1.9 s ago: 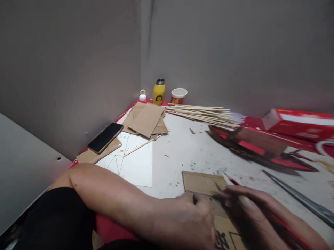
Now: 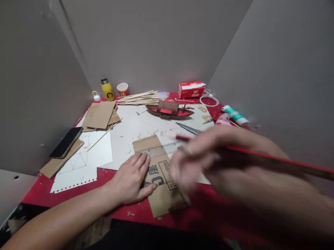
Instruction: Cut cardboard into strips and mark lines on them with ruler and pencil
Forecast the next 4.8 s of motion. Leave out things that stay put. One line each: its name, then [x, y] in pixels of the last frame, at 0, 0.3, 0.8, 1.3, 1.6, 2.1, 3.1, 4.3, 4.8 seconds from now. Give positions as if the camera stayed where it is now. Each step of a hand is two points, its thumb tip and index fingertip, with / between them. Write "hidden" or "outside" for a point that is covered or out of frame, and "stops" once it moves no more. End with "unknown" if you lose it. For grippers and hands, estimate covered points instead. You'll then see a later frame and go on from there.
red pencil: [261, 157] [185, 154] [185, 153] [192, 153] [191, 149] [181, 135] [182, 136] [189, 130] [188, 131]
clear plastic ruler: [164, 149] [162, 151] [159, 151] [160, 153] [159, 153] [160, 159] [159, 158] [161, 155] [159, 155]
left hand: [156, 184]/[151, 158] [156, 185]/[150, 158] [157, 187]/[152, 159] [157, 180]/[154, 162] [160, 184]/[153, 162] [160, 185]/[156, 167] [159, 183]/[155, 166] [160, 188]/[156, 165] [152, 177]/[154, 166]
right hand: [176, 150]/[168, 138] [173, 154]/[166, 142] [173, 149]/[164, 145] [180, 152]/[170, 145] [179, 149]/[168, 139] [157, 138]/[155, 140] [156, 142]/[159, 146] [162, 135]/[163, 137] [162, 136]/[163, 139]

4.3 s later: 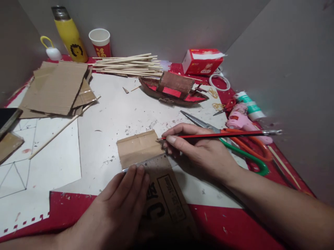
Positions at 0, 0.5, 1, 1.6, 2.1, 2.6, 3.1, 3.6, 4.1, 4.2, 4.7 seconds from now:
red pencil: [219, 135] [217, 137] [215, 137] [218, 136] [198, 136] [192, 140] [195, 142] stops
clear plastic ruler: [156, 162] [154, 165] [153, 165] [155, 165] [152, 168] [150, 169] stops
left hand: [155, 223]/[148, 180] [144, 210]/[146, 181] [141, 210]/[147, 182] [140, 208]/[147, 182] [143, 207]/[149, 183] [144, 204]/[149, 183] [144, 205]/[149, 184] [144, 205]/[149, 185] [146, 208]/[150, 185] [146, 209]/[151, 185] [146, 213]/[153, 188]
right hand: [164, 136]/[164, 140] [163, 138]/[163, 142] [163, 138]/[163, 141] [165, 138]/[164, 140] [150, 156]/[153, 162] [148, 156]/[150, 163] [148, 157]/[149, 164] [148, 157]/[149, 165] [148, 157]/[149, 164] [148, 157]/[149, 163] [149, 158]/[150, 166]

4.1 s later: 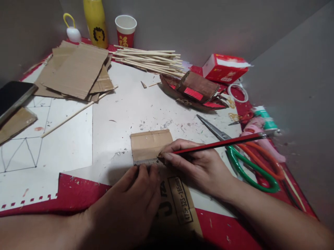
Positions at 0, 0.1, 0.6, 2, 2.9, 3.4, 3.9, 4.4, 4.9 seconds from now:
red pencil: [219, 144] [222, 146] [221, 146] [221, 180] [252, 177] [251, 178] [242, 177] [245, 178] [245, 178]
clear plastic ruler: [162, 166] [162, 166] [162, 167] [171, 165] [195, 157] stops
left hand: [155, 204]/[159, 182] [155, 204]/[160, 182] [156, 209]/[162, 185] [161, 218]/[158, 182] [147, 198]/[166, 179] [161, 210]/[168, 178] [161, 216]/[163, 176] [159, 210]/[167, 175] [153, 202]/[166, 173]
right hand: [164, 154]/[164, 161] [164, 153]/[164, 160] [165, 155]/[165, 163] [194, 168]/[186, 152] [218, 163]/[211, 150] [219, 160]/[210, 147] [214, 163]/[206, 149] [216, 163]/[208, 150] [218, 160]/[208, 150]

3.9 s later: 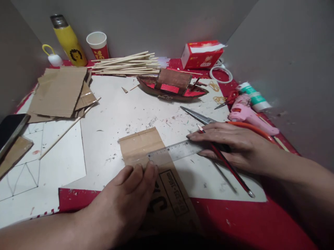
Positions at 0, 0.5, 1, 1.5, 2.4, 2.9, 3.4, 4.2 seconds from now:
red pencil: [224, 161] [227, 161] [227, 161] [228, 162] [232, 161] [225, 161] [226, 161] outside
clear plastic ruler: [177, 151] [179, 151] [179, 151] [179, 151] [183, 148] [182, 150] [183, 149] [187, 149]
left hand: [157, 213]/[155, 174] [154, 207]/[156, 172] [149, 200]/[157, 170] [163, 220]/[158, 169] [165, 230]/[160, 169] [165, 228]/[161, 168] [164, 228]/[159, 168] [163, 227]/[158, 165]
right hand: [200, 152]/[188, 141] [202, 152]/[190, 141] [203, 148]/[191, 141] [204, 148]/[191, 141] [207, 148]/[193, 139] [205, 147]/[190, 140] [207, 147]/[191, 141] [207, 201]/[191, 182]

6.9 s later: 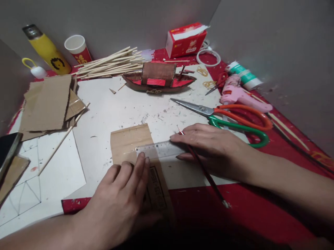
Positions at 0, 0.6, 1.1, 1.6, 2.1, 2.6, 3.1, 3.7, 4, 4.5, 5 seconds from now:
red pencil: [202, 167] [221, 121] [261, 102] [198, 163] [202, 164] [206, 164] [208, 166] [208, 166] [207, 166] [209, 166] [236, 170]
clear plastic ruler: [167, 149] [176, 144] [173, 148] [164, 149] [167, 148] stops
scissors with green and orange handles: [219, 115] [215, 112] [262, 110] [253, 106] stops
right hand: [180, 152]/[171, 142] [207, 112]/[207, 108] [230, 96]/[242, 85] [176, 154]/[166, 144] [178, 153]/[170, 144] [181, 151]/[171, 143] [183, 152]/[172, 145] [183, 152]/[171, 146] [182, 152]/[171, 146] [182, 151]/[172, 146] [190, 150]/[168, 141]

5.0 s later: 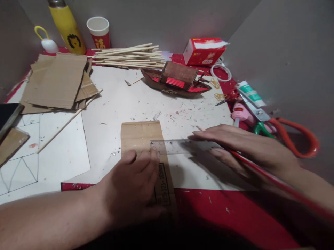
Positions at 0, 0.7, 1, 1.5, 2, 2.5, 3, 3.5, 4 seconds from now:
red pencil: [261, 172] [191, 112] [188, 113] [190, 115] [187, 114] [188, 113] [187, 113] [216, 169] [223, 175]
clear plastic ruler: [183, 147] [188, 145] [187, 145] [188, 146] [188, 148] [188, 148] [187, 148] [183, 148] [188, 154]
left hand: [166, 206]/[157, 163] [165, 205]/[157, 166] [165, 205]/[158, 165] [165, 205]/[157, 165] [165, 206]/[158, 166] [167, 205]/[159, 166] [170, 205]/[158, 166] [167, 206]/[158, 163] [168, 206]/[165, 165]
right hand: [207, 149]/[190, 136] [151, 132]/[159, 143] [149, 135]/[157, 144] [150, 133]/[158, 145] [150, 135]/[159, 147] [150, 135]/[160, 146] [150, 135]/[159, 147] [193, 157]/[184, 140] [204, 158]/[194, 148]

